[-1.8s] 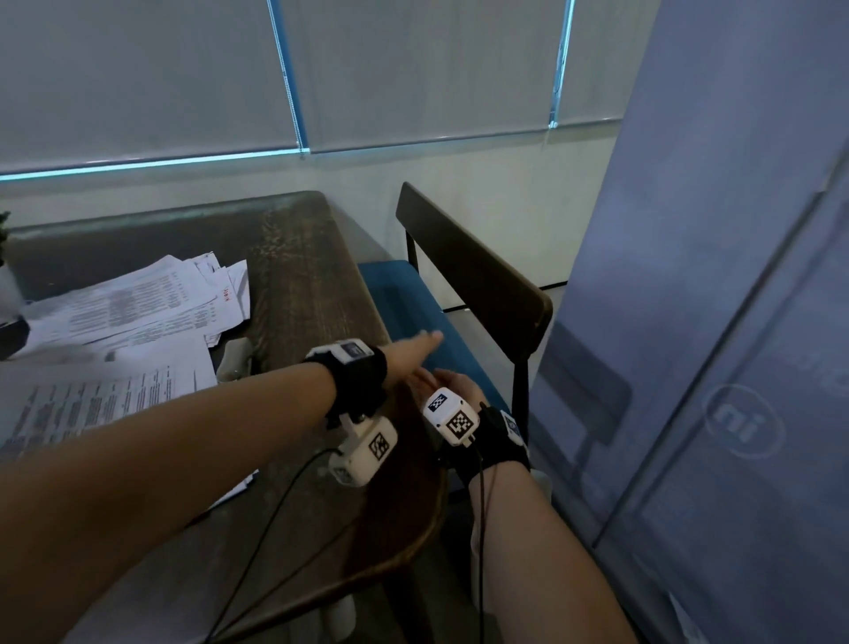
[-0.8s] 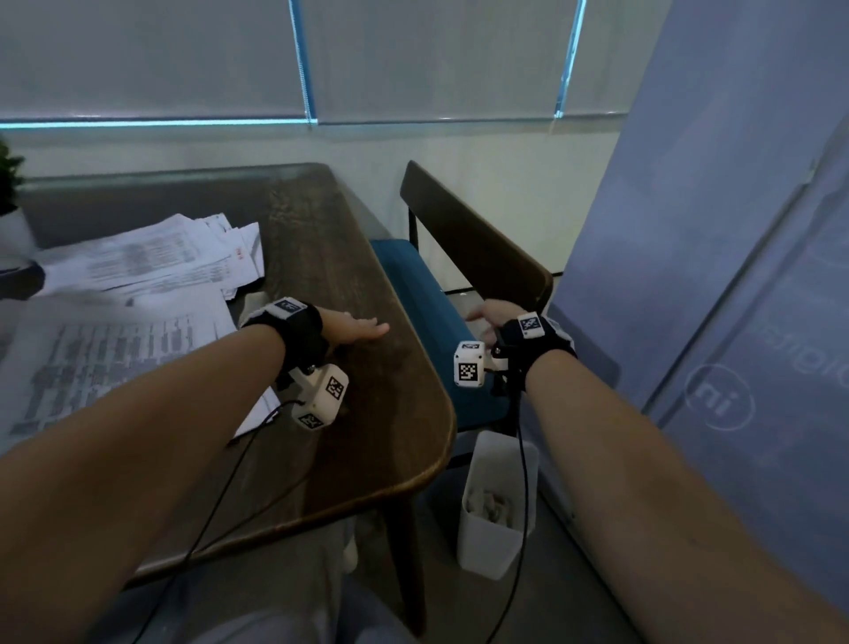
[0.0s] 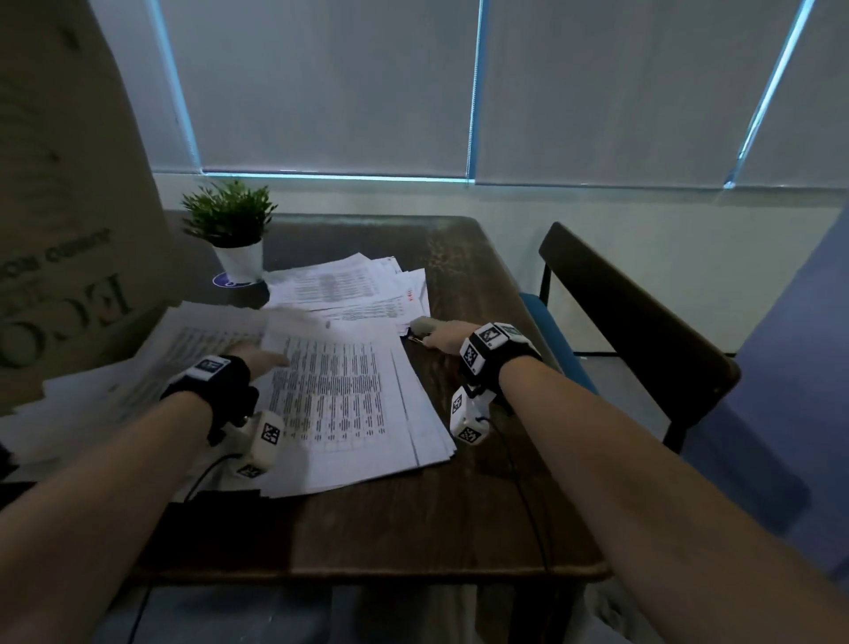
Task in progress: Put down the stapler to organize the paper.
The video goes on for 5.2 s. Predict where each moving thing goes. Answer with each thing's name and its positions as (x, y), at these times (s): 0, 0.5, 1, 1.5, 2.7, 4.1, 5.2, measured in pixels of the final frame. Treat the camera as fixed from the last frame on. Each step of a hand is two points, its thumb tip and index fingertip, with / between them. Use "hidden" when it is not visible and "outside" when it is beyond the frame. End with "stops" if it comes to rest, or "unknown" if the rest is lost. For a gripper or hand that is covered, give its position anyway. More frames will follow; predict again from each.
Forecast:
beige stapler: (424, 328) hidden hidden hidden (444, 324) (444, 324) hidden
stack of printed sheets: (342, 398) (370, 289) (417, 296) (394, 258) (457, 407) stops
stack of printed sheets: (179, 348) (179, 348) (179, 348) (179, 348) (179, 348) (122, 308) (359, 237)
left hand: (294, 365)/(268, 365) (314, 262)/(316, 249) (348, 265)/(359, 266) (352, 286)/(354, 277) (355, 359)/(346, 360) (155, 325)/(162, 320) (393, 297)/(406, 295)
right hand: (432, 344)/(425, 337) (416, 286)/(422, 290) (450, 285)/(454, 276) (467, 348)/(471, 346) (528, 350)/(552, 328) (278, 304)/(318, 313) (473, 293)/(469, 294)

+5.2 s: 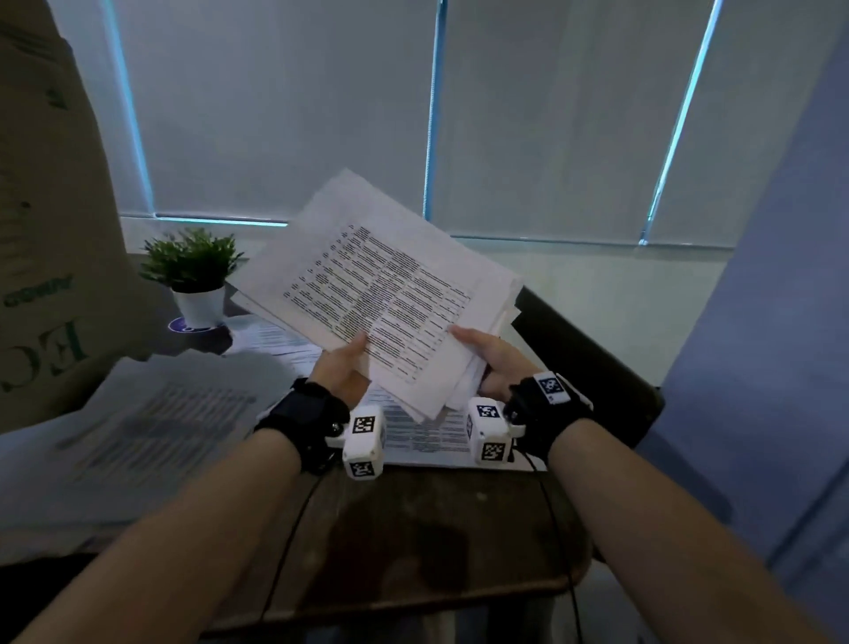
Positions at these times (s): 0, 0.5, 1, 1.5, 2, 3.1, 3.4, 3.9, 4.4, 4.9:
stack of printed sheets: (378, 292) (443, 318) (437, 346) (438, 365) (435, 330) (409, 282) (423, 327) (433, 326) (430, 322) (434, 360)
left hand: (370, 340)/(382, 338) (341, 344)/(336, 315) (331, 315)/(325, 310) (334, 310)/(330, 299) (329, 295)/(322, 275) (369, 276)/(370, 264) (385, 256)/(368, 255) (381, 316)/(381, 322) (343, 316)/(339, 302) (346, 346)/(353, 341)
right hand: (442, 335)/(437, 336) (517, 329)/(515, 319) (514, 337)/(512, 328) (516, 314)/(516, 318) (513, 283)/(518, 295) (464, 325)/(464, 308) (458, 301)/(463, 288) (462, 313)/(465, 312) (513, 339)/(503, 331) (498, 367)/(499, 348)

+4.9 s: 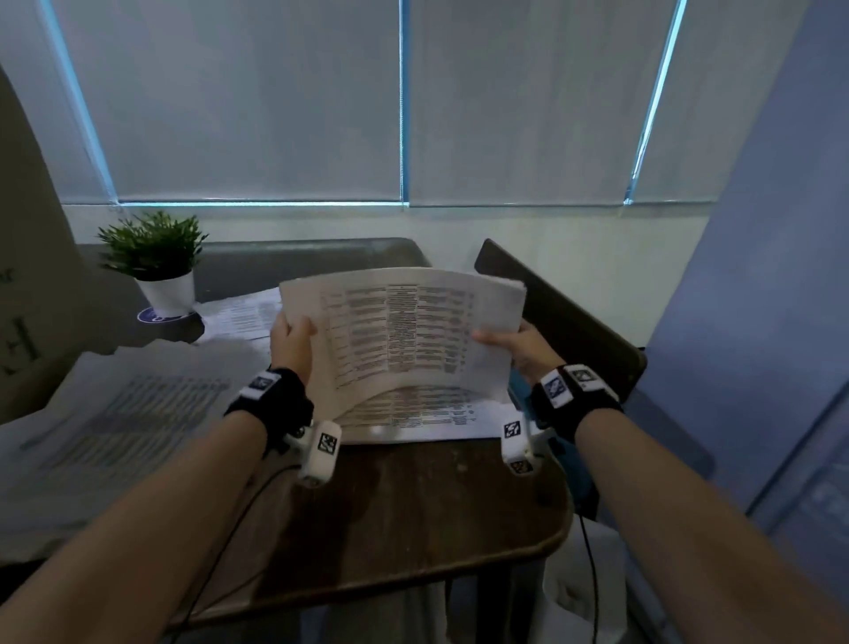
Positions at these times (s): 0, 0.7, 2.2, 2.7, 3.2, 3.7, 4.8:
stack of printed sheets: (402, 335) (405, 338) (393, 346) (392, 344) (387, 316) (398, 358) (388, 401)
stack of printed sheets: (139, 418) (139, 418) (139, 418) (139, 418) (139, 418) (139, 418) (11, 435)
left hand: (311, 326)/(319, 320) (324, 339)/(320, 333) (299, 334)/(295, 313) (296, 343)/(300, 321) (289, 320)/(294, 294) (312, 369)/(307, 371) (97, 435)/(69, 439)
right hand: (471, 338)/(473, 318) (472, 342)/(482, 329) (465, 325)/(474, 312) (495, 332)/(496, 312) (482, 295)/(479, 290) (481, 363)/(483, 359) (215, 407)/(216, 401)

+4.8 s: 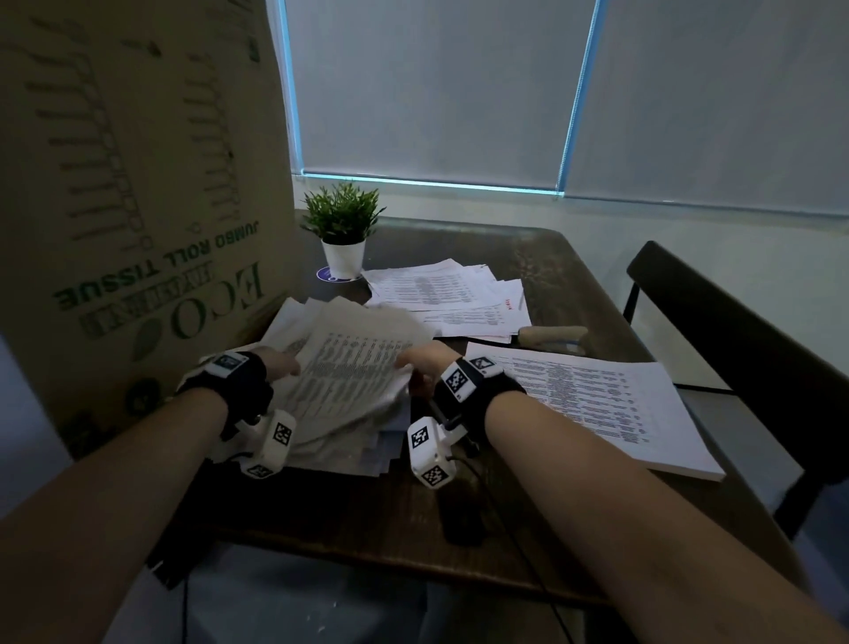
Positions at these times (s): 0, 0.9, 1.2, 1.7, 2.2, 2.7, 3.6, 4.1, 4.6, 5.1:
stack of printed sheets: (348, 372) (389, 373) (360, 371) (361, 353) (466, 217) (649, 207) (673, 270) (648, 324) (651, 293) (646, 299)
right hand: (397, 369)/(402, 365) (449, 371)/(453, 367) (408, 373)/(401, 384) (400, 372)/(407, 373) (484, 268)/(487, 257) (627, 199)/(626, 194) (707, 310)/(705, 297) (687, 323)/(687, 319) (710, 285)/(698, 287) (698, 298)/(694, 296)

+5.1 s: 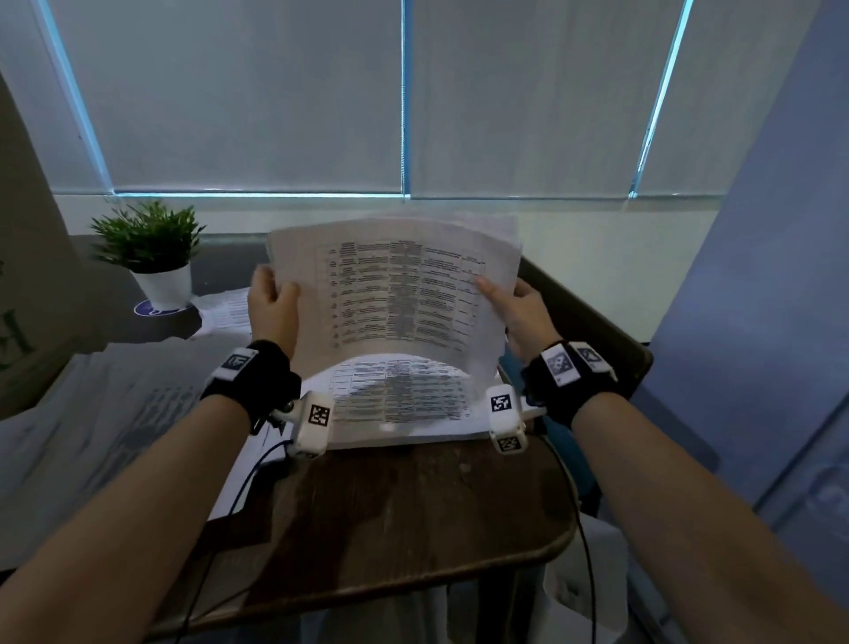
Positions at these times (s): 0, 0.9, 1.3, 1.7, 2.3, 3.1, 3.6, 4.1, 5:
stack of printed sheets: (395, 295) (396, 317) (396, 305) (389, 328) (392, 328) (391, 337) (397, 391) (368, 415) (368, 415)
stack of printed sheets: (133, 412) (133, 412) (133, 412) (133, 412) (133, 412) (133, 412) (133, 412) (133, 412) (107, 450)
left hand: (297, 292)/(296, 282) (311, 318)/(309, 301) (297, 309)/(303, 290) (299, 331)/(304, 321) (293, 303)/(268, 244) (301, 356)/(306, 352) (304, 384)/(305, 390) (300, 376)/(295, 377) (106, 441)/(65, 439)
right hand: (472, 284)/(474, 282) (490, 264)/(483, 260) (478, 288)/(488, 282) (465, 345)/(464, 337) (483, 276)/(476, 241) (459, 361)/(461, 352) (486, 365)/(498, 372) (460, 364)/(474, 362) (213, 423)/(210, 420)

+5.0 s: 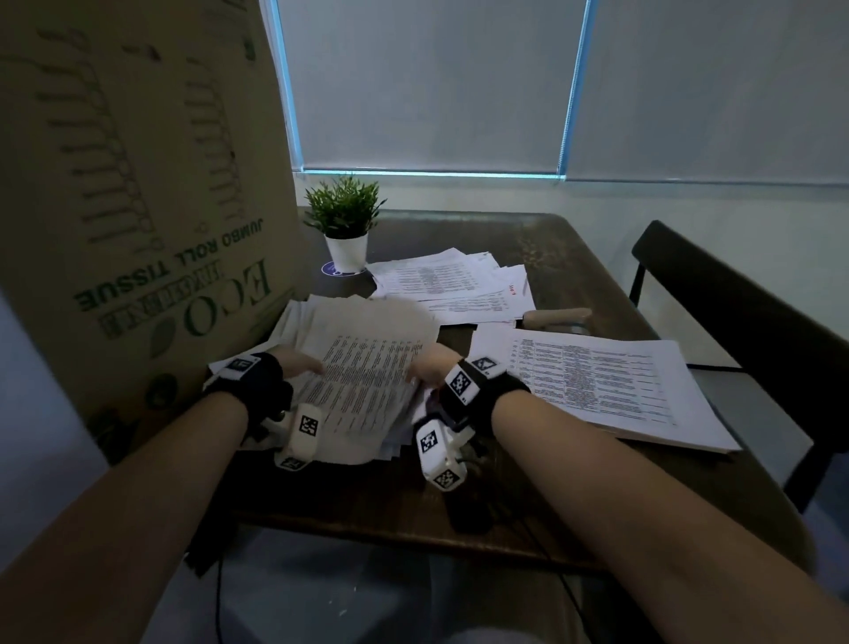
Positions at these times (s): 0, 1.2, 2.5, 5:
stack of printed sheets: (361, 378) (569, 268) (610, 311) (620, 379)
stack of printed sheets: hidden (330, 355) (330, 355) (362, 373)
left hand: (324, 372)/(294, 365) (506, 265)/(497, 265) (509, 272)/(509, 249) (304, 368)/(290, 360)
right hand: (404, 374)/(405, 371) (583, 300)/(593, 288) (674, 297)/(669, 294) (439, 352)/(440, 352)

